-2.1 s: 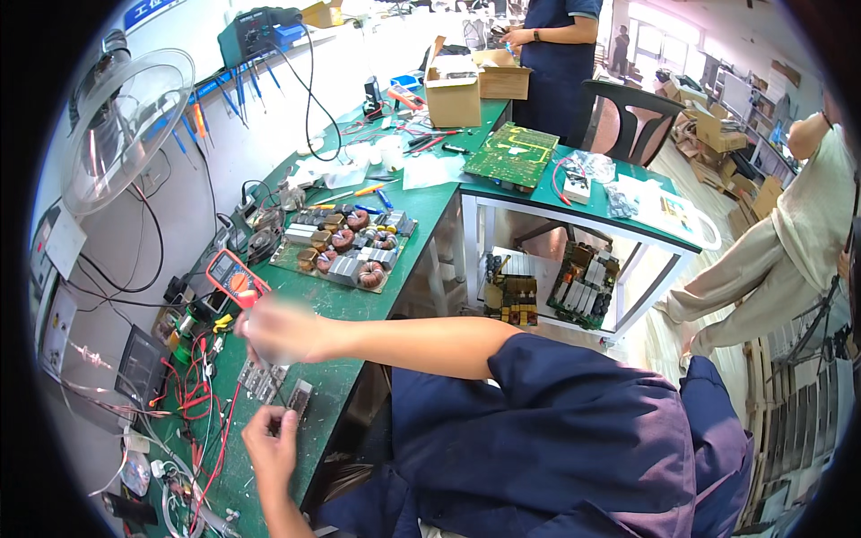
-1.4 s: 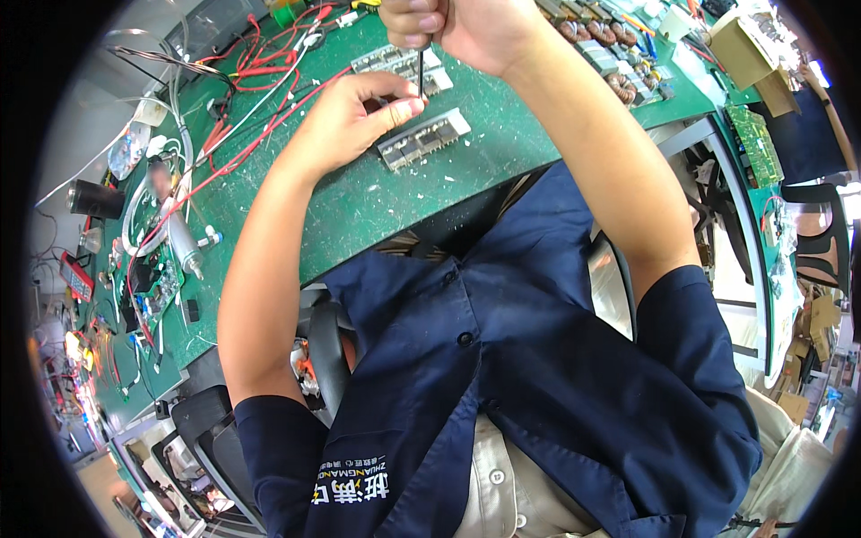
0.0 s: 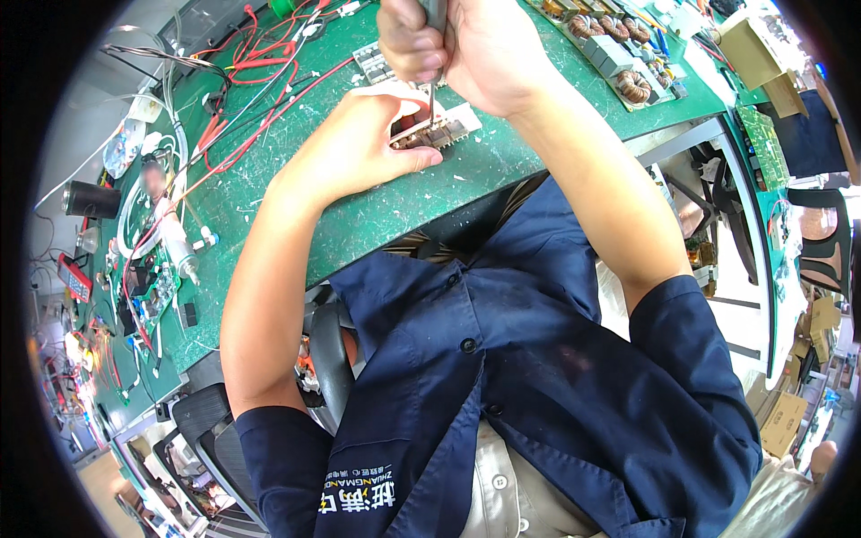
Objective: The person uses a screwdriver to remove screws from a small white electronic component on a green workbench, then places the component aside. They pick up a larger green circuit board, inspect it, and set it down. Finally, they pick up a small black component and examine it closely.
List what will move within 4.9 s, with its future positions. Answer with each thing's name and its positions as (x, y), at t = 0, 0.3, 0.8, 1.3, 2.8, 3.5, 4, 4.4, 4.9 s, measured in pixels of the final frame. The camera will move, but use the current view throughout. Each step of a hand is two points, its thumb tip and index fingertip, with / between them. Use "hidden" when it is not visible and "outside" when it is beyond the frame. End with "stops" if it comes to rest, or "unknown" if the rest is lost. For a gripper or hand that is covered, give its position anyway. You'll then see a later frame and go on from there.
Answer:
gray screwdriver with red cap: (435, 24) (438, 10) (423, 24) (408, 11) (400, 26) (421, 18) (443, 70) (454, 51) (462, 36)
detachable metal screwdriver shaft: (432, 104) (433, 96) (426, 90) (422, 85) hidden hidden (439, 91) (442, 85) (446, 78)
left hand: (438, 161)/(431, 119) (438, 162)/(436, 118) (431, 113)/(430, 106) (434, 106)/(408, 107) (422, 121)/(421, 100) (434, 111)/(422, 106) (442, 113)/(434, 103) (429, 115)/(421, 104) (433, 96)/(436, 98)
right hand: outside/(420, 22) outside outside outside outside/(385, 23) outside/(407, 8) outside/(416, 18) outside/(374, 12) outside

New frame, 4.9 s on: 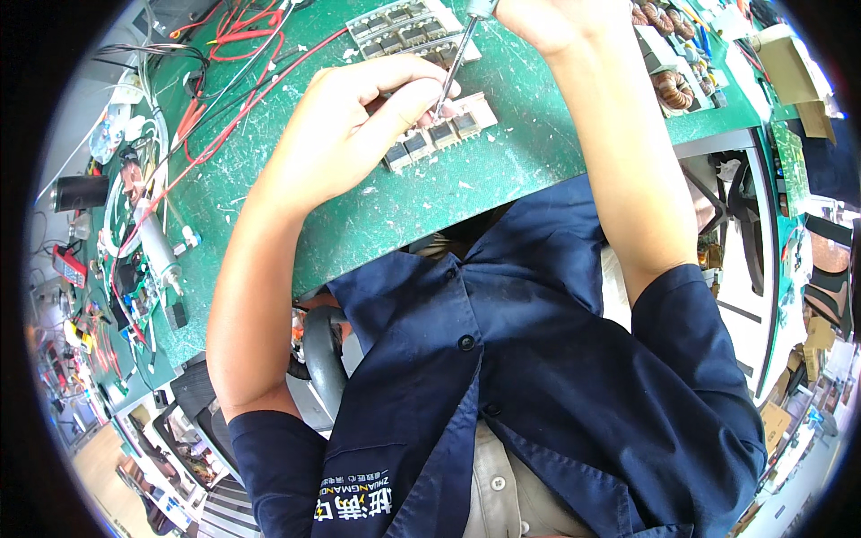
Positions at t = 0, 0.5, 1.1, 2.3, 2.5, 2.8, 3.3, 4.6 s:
gray screwdriver with red cap: (482, 8) outside outside (445, 28) (413, 61) (375, 80) outside (452, 23)
detachable metal screwdriver shaft: (455, 66) (472, 36) outside outside (212, 38) (193, 57) (461, 31) (447, 86)
left hand: (435, 90)/(441, 88) (452, 100)/(429, 102) outside outside (159, 11)/(257, 48) (168, 38)/(266, 92) (415, 93)/(423, 88) (444, 107)/(439, 94)

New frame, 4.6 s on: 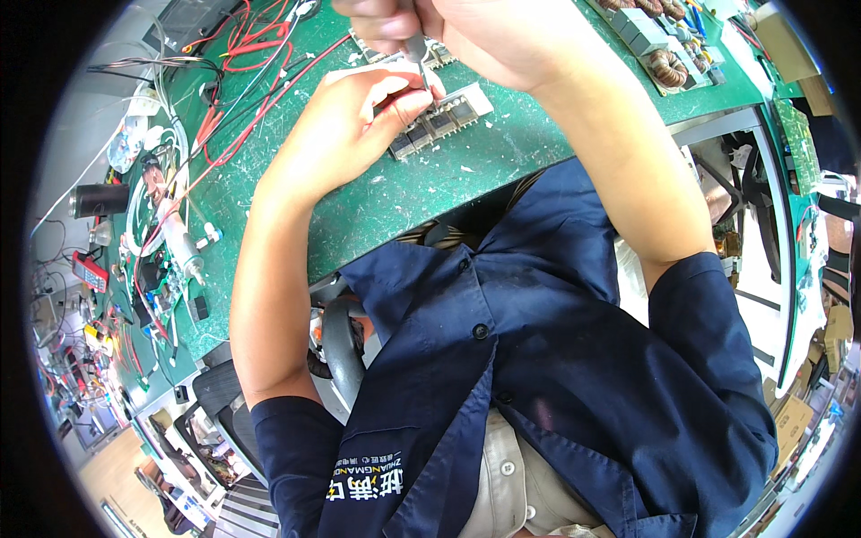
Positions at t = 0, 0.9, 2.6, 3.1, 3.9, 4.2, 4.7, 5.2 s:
gray screwdriver with red cap: (412, 30) (376, 14) outside (376, 12) (385, 4) (393, 7) outside outside
small white circuit module with black transistors: (440, 122) (437, 123) (438, 119) (434, 121) (438, 116) (439, 117) (442, 110) (446, 104)
detachable metal screwdriver shaft: (425, 79) (416, 86) hidden hidden hidden hidden hidden (435, 31)
left hand: (432, 100)/(429, 90) (427, 104)/(423, 91) (436, 77)/(420, 77) (431, 83)/(406, 78) (439, 82)/(408, 85) (441, 74)/(421, 78) (436, 80)/(429, 76) (440, 111)/(438, 87)

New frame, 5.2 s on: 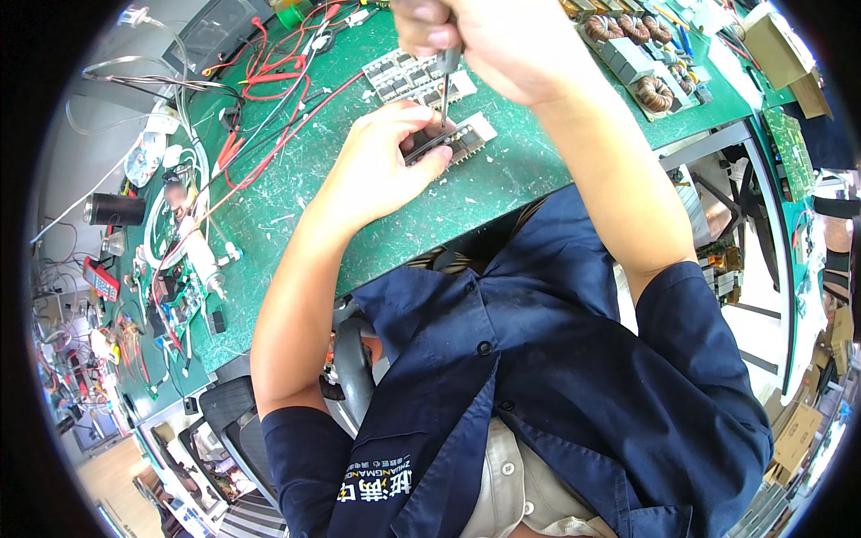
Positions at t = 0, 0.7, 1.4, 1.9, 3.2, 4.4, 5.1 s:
gray screwdriver with red cap: (449, 51) (485, 115) (472, 72) (445, 71) (467, 45) (479, 53) (476, 43)
small white circuit module with black transistors: (452, 144) (455, 150) (455, 154) (453, 154) (458, 147) (470, 142) (468, 142)
detachable metal screwdriver shaft: (445, 101) (457, 130) (465, 114) (454, 118) hidden (479, 92) hidden
left hand: (448, 153)/(446, 132) (437, 137)/(423, 132) (438, 129)/(454, 113) (439, 131)/(447, 116) (463, 108)/(462, 100) (485, 104)/(478, 100) (483, 102)/(463, 103)
right hand: outside (480, 135)/(467, 114) outside/(458, 2) outside/(401, 31) outside/(418, 5) outside outside

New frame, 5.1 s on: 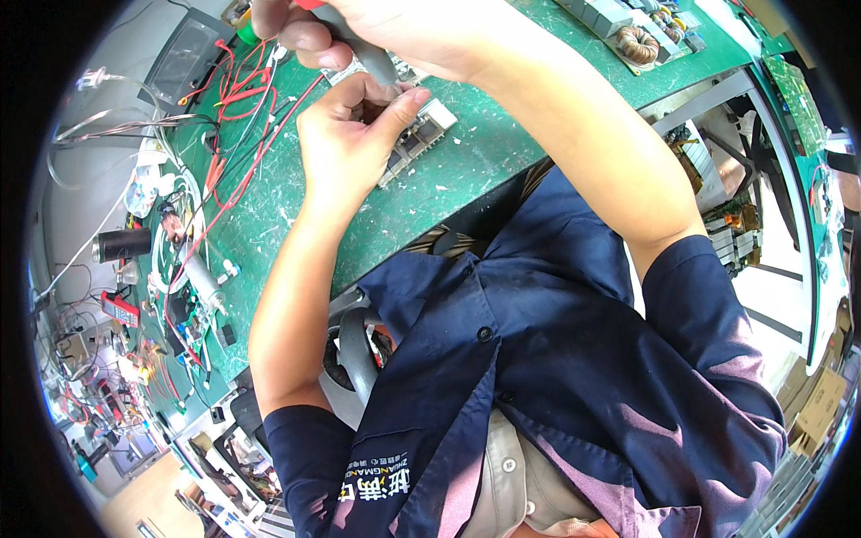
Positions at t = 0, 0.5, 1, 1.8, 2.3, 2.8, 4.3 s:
gray screwdriver with red cap: (363, 47) (377, 62) (387, 65) (403, 75) (393, 81) (376, 58) (457, 57)
left hand: (422, 95)/(404, 100) (417, 105)/(407, 107) (413, 104)/(425, 92) (434, 114)/(428, 110) (432, 119)/(415, 117) (431, 116)/(416, 109) (425, 130)/(413, 123)
right hand: outside/(269, 34) (229, 20)/(264, 47) (215, 28)/(272, 48) (228, 29)/(298, 49) (228, 42)/(288, 56) (241, 43)/(305, 63) (419, 84)/(418, 66)

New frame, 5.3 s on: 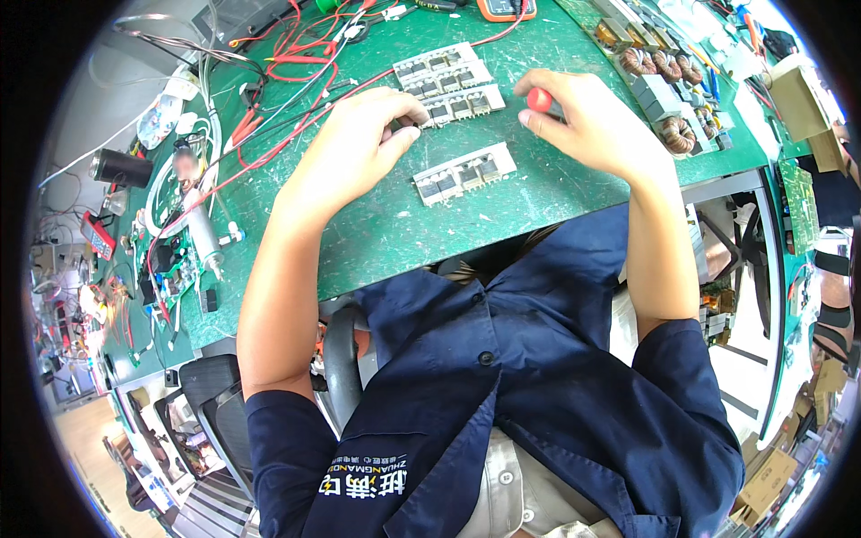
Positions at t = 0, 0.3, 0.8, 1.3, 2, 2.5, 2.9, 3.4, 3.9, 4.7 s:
gray screwdriver with red cap: (552, 106) (560, 104) (569, 105) (569, 105) (569, 105) (569, 105) (567, 85) (648, 144) (609, 168) (593, 191)
small white circuit module with black transistors: (464, 174) (467, 169) (489, 165) (458, 185) (466, 193) (469, 189) (480, 182) (477, 171) (479, 174) (479, 185)
detachable metal screwdriver shaft: hidden hidden (624, 136) (624, 136) (624, 136) (624, 136) (600, 138) (564, 143) (534, 172) (537, 187)
left hand: (416, 134)/(420, 116) (460, 183)/(456, 151) (470, 185)/(475, 158) (434, 202)/(441, 168) (437, 211)/(450, 179) (453, 211)/(457, 176) (474, 210)/(477, 172) (471, 182)/(484, 155) (479, 193)/(489, 162) (477, 209)/(489, 171)
right hand: (528, 122)/(525, 97) (532, 125)/(529, 100) (507, 182)/(499, 153) (481, 208)/(469, 175) (490, 217)/(481, 186) (522, 180)/(516, 143) (576, 95)/(569, 60) (677, 150)/(662, 125) (639, 168)/(623, 155) (610, 201)/(596, 174)

